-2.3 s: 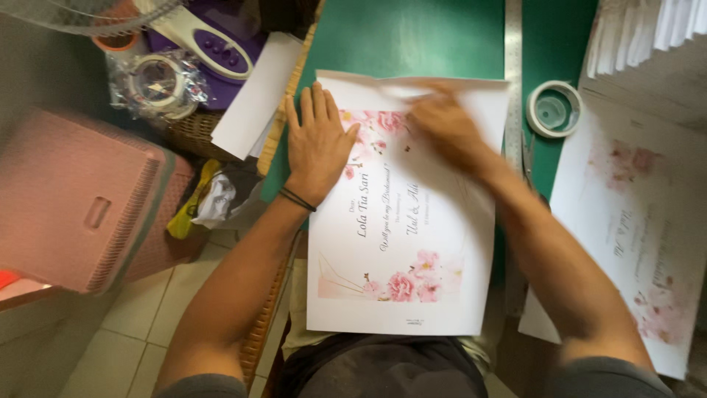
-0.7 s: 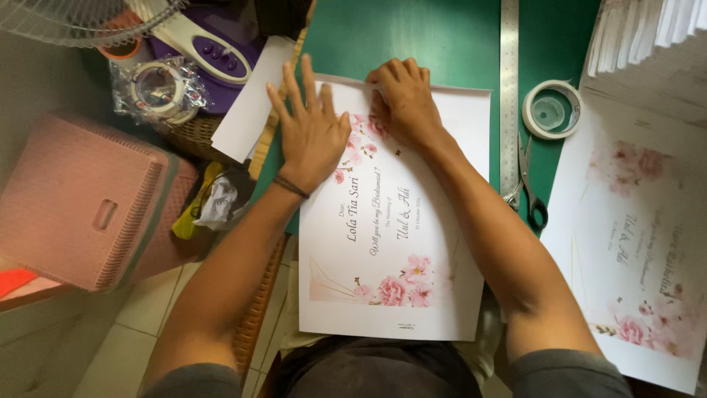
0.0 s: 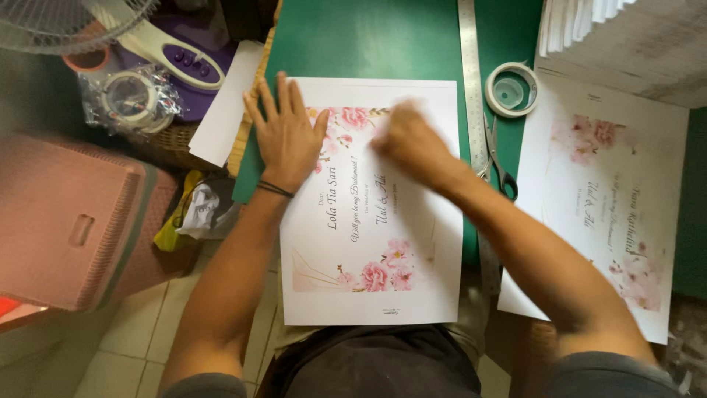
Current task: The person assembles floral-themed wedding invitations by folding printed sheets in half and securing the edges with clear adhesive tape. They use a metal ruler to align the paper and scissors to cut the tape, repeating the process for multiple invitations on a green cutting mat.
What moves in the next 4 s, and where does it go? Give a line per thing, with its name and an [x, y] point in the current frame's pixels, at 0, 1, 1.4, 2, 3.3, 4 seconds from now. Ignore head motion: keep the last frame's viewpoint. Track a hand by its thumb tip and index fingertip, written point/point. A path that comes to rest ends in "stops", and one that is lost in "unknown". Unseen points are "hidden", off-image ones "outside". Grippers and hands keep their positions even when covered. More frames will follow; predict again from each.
floral invitation sheet (Lola Tia Sari): [370, 201] [370, 178] [381, 186] [387, 188] [379, 188] [376, 187]
left hand: [327, 113]/[289, 81] [298, 99]/[295, 75] [305, 106]/[292, 84] [344, 88]/[346, 74] [321, 116]/[290, 90] [322, 119]/[291, 86]
right hand: [378, 138]/[398, 112] [447, 124]/[451, 105] [363, 64]/[359, 55] [352, 91]/[355, 81] [290, 68]/[288, 58] [295, 69]/[296, 66]

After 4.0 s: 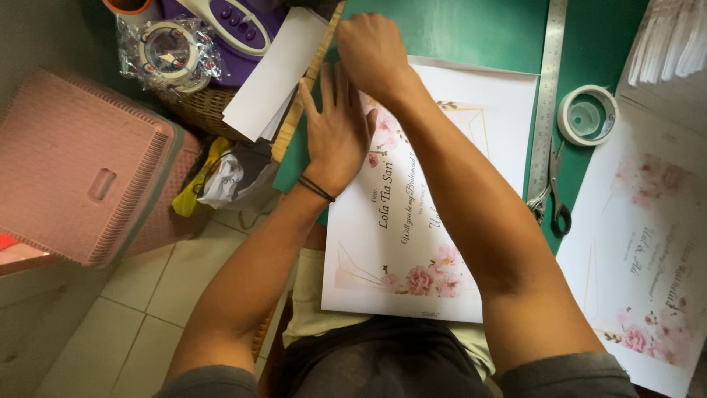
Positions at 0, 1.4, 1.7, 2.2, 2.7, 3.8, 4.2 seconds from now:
floral invitation sheet (Lola Tia Sari): [420, 193] [427, 195] [421, 198] [417, 195] [407, 195] [409, 194] [429, 130]
metal ruler: [542, 127] [542, 127] [542, 127] [542, 127] [542, 127] [534, 146] [519, 130]
left hand: [375, 111]/[348, 69] [376, 111]/[351, 78] [376, 106]/[350, 72] [371, 103]/[347, 66] [371, 102]/[349, 61] [402, 312]/[451, 259] [417, 247]/[429, 166]
right hand: [352, 47]/[353, 44] [641, 237]/[649, 234] [658, 257]/[666, 253] [430, 87]/[442, 60] [482, 91]/[492, 89] [492, 297]/[499, 245] [454, 288]/[472, 237]

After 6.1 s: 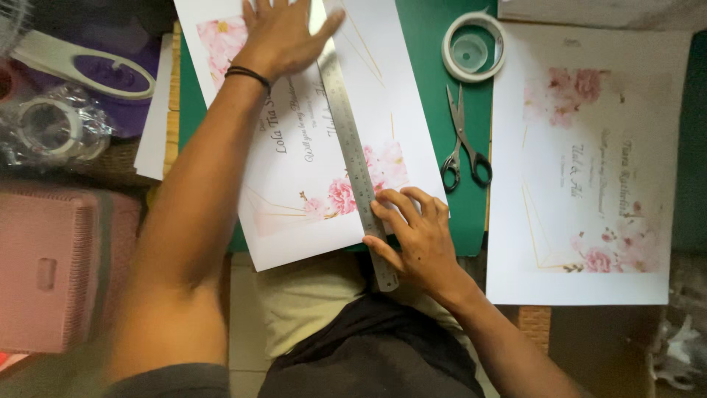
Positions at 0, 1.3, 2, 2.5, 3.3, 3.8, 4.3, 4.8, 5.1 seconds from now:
floral invitation sheet (Lola Tia Sari): [320, 124] [322, 144] [323, 120] [330, 115] [291, 107] [292, 114] [290, 114] [294, 107] [294, 102]
metal ruler: [345, 119] [345, 120] [333, 120] [448, 119] [332, 110] [335, 117] [332, 116] [371, 114] [394, 105]
left hand: [351, 34]/outside [346, 131]/[327, 56] [353, 115]/[304, 37] [341, 114]/[310, 59] [364, 145]/[324, 47] [365, 158]/[326, 53] [360, 160]/[321, 49] [386, 166]/[359, 61] [372, 250]/[375, 169]

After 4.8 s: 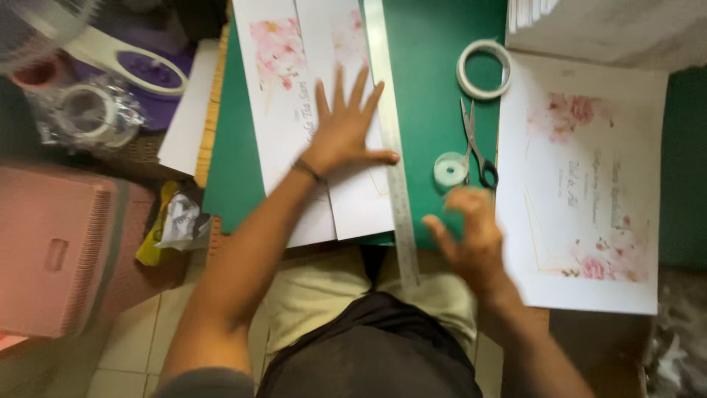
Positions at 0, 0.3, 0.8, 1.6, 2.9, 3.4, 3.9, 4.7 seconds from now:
floral invitation sheet (Lola Tia Sari): [320, 116] [323, 109] [438, 163] [324, 171] [320, 141] hidden hidden [316, 130]
metal ruler: [389, 122] [418, 100] outside [379, 110] [363, 133] [369, 132] [376, 131] [367, 144]
left hand: [397, 171]/[378, 82] [381, 246]/[388, 172] [422, 125]/[422, 81] [333, 56]/[297, 15] [348, 59]/[323, 14] unknown
right hand: [422, 230]/[432, 223] [404, 252]/[418, 253] [459, 240]/[435, 209] [413, 254]/[406, 206] [382, 252]/[386, 218] [381, 248]/[394, 203] [384, 242]/[395, 206] [439, 220]/[422, 204]

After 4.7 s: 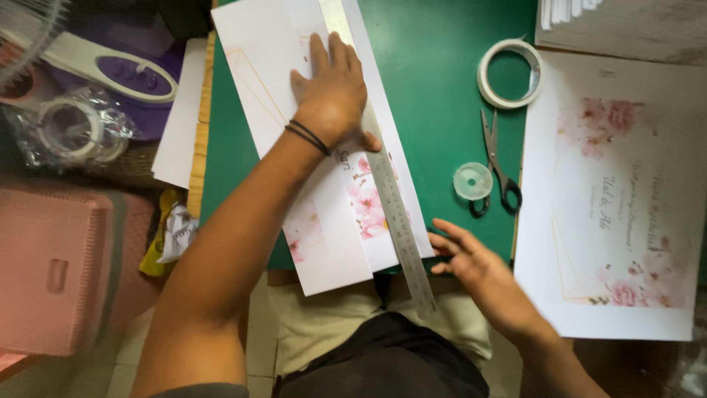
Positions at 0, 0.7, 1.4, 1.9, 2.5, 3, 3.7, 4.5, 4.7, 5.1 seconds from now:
floral invitation sheet (Lola Tia Sari): [320, 138] [332, 142] [337, 133] [327, 140] [319, 136] [320, 130] [330, 137] [676, 240] outside outside
metal ruler: [378, 155] [385, 153] [455, 123] [390, 156] [382, 156] [376, 152] [422, 147] [536, 312] stops
left hand: [379, 157]/[345, 45] [383, 152]/[351, 42] [395, 141]/[380, 56] [395, 154]/[370, 69] [396, 182]/[377, 86] [397, 186]/[357, 75] [424, 209]/[407, 118] [403, 283]/[397, 240] [394, 271]/[388, 231] [395, 255]/[392, 226]
right hand: [460, 250]/[438, 221] [405, 77]/[381, 57] [502, 256]/[502, 222] [434, 268]/[432, 234] [412, 137]/[394, 123] [383, 9]/[384, 18] [415, 314]/[400, 312] [577, 332]/[545, 334] [638, 331]/[611, 331] [528, 338]/[514, 309]

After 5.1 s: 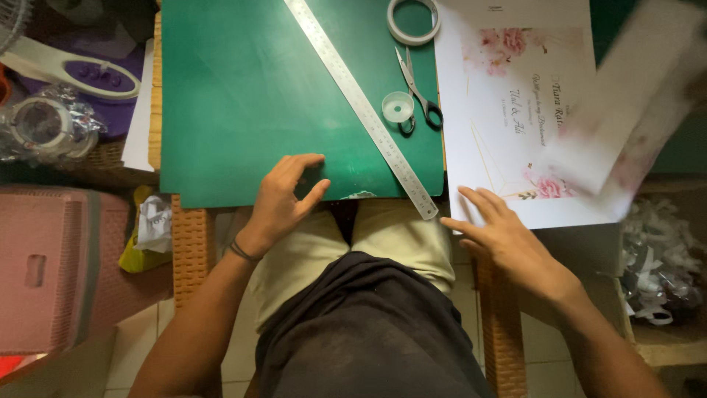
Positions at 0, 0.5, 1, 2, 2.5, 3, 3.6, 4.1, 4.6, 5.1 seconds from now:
white tape roll: [413, 18] [413, 18] [413, 18] [413, 18] [413, 18] [413, 18] [403, 18] [342, 103] [373, 153] [378, 180]
floral invitation sheets (Tiara Rathelita): [521, 111] [527, 114] [524, 115] [523, 115] [530, 109] [423, 121] [223, 197] [208, 186] [218, 179] [198, 174]
left hand: [327, 183]/[320, 159] [331, 183]/[325, 158] [336, 188]/[327, 158] [328, 177]/[325, 158] [327, 178]/[324, 156] [316, 226]/[324, 206] [92, 201]/[108, 204] [83, 202]/[93, 211] [92, 191]/[103, 197] [75, 186]/[81, 204]
right hand: [461, 245]/[445, 223] [475, 240]/[455, 219] [473, 239]/[452, 217] [469, 237]/[456, 215] [560, 228]/[553, 186] [340, 243]/[314, 249] [394, 40]/[397, 31] [352, 138]/[354, 129] [382, 189]/[371, 177] [385, 219]/[376, 208]

